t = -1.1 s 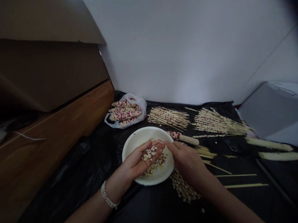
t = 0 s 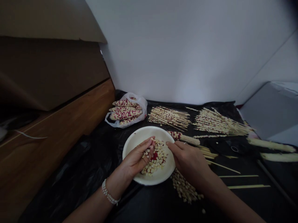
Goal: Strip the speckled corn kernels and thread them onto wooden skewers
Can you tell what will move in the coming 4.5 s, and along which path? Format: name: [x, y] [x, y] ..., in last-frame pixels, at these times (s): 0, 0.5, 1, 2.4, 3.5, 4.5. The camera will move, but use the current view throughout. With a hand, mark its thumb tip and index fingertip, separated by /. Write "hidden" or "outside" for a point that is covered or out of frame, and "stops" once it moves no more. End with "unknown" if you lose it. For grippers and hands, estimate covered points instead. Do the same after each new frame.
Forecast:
right hand: [175, 151]/[167, 146] [175, 151]/[167, 145] [176, 152]/[167, 145] [174, 152]/[166, 138] [175, 153]/[167, 147] [175, 155]/[166, 148]

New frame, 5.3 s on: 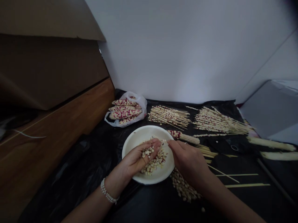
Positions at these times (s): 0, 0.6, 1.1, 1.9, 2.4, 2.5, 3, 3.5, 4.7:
left hand: [153, 146]/[156, 139] [150, 141]/[152, 136] [149, 141]/[150, 135] [149, 140]/[149, 135] [150, 142]/[149, 136] [150, 142]/[150, 136] [150, 141]/[151, 136] [152, 141]/[152, 138] [150, 142]/[153, 137]
right hand: [174, 150]/[168, 146] [174, 151]/[167, 148] [175, 153]/[167, 149] [176, 153]/[168, 150] [176, 154]/[167, 150] [175, 154]/[168, 151] [174, 154]/[166, 150] [173, 155]/[167, 157] [174, 151]/[168, 148]

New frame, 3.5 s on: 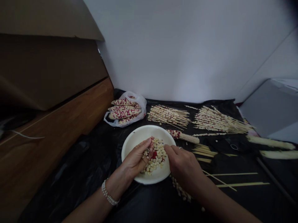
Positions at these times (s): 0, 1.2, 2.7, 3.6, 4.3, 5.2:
right hand: [172, 156]/[166, 157] [173, 151]/[167, 148] [174, 154]/[167, 154] [175, 154]/[167, 152] [175, 153]/[167, 151] [174, 155]/[167, 155]

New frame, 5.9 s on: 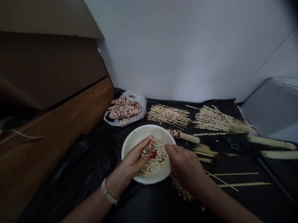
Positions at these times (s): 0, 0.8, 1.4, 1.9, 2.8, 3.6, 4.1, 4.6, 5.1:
wooden skewer: [195, 164] [195, 164] [196, 164] [204, 169] [197, 168] [198, 161] [200, 159] [179, 147] [171, 137]
handful of speckled corn kernels: [145, 151] [144, 151] [144, 152] [144, 153] [148, 157] [151, 158] [151, 159] [142, 152] [137, 149]
left hand: [150, 141]/[150, 136] [149, 140]/[150, 135] [148, 140]/[149, 135] [150, 142]/[149, 135] [156, 145]/[154, 142] [157, 143]/[156, 159] [157, 144]/[155, 160] [150, 140]/[147, 151] [142, 133]/[144, 140]
right hand: [174, 155]/[167, 155] [174, 154]/[167, 153] [174, 155]/[167, 153] [176, 156]/[168, 156] [171, 157]/[165, 158] [166, 155]/[160, 153] [165, 153]/[164, 152] [174, 150]/[175, 152] [188, 143]/[189, 150]

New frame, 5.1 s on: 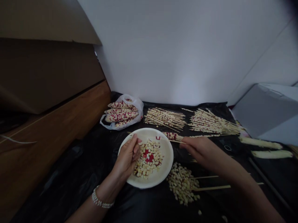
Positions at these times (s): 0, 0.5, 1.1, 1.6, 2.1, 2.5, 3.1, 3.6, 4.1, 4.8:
wooden skewer: [167, 140] [159, 154] [162, 149] [187, 161] [190, 156] [189, 159] [192, 158] [193, 158] [195, 159] [197, 162]
handful of speckled corn kernels: [135, 152] [139, 154] [137, 156] [143, 164] [145, 157] [144, 159] [143, 157] stops
left hand: [139, 136]/[141, 143] [145, 141]/[148, 140] [143, 140]/[146, 139] [148, 146]/[153, 143] [148, 150]/[152, 144] [148, 148]/[150, 144] [148, 147]/[148, 144] [147, 148]/[148, 143] stops
right hand: [183, 145]/[185, 152] [163, 157]/[164, 162] [170, 152]/[170, 157] [166, 157]/[159, 148] [170, 152]/[163, 146] [170, 154]/[163, 151] [169, 155]/[164, 152] [169, 155]/[163, 151] [170, 155]/[163, 150] [172, 156]/[163, 150]

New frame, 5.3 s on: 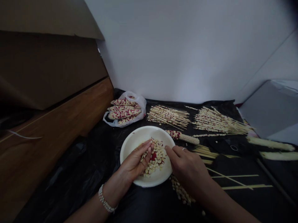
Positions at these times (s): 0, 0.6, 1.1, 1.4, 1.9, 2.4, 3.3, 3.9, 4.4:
wooden skewer: [202, 165] [199, 166] [197, 167] [197, 165] [197, 164] [197, 164] [200, 166] [199, 166] [196, 170]
handful of speckled corn kernels: [144, 155] [144, 156] [150, 158] [147, 155] [143, 157] [144, 156] [143, 156] [144, 156] [148, 160]
left hand: [150, 146]/[150, 140] [150, 144]/[150, 140] [154, 148]/[155, 145] [151, 151]/[153, 141] [150, 146]/[153, 141] [150, 146]/[150, 141] [149, 145]/[149, 140] [150, 145]/[150, 141] [155, 149]/[153, 146]

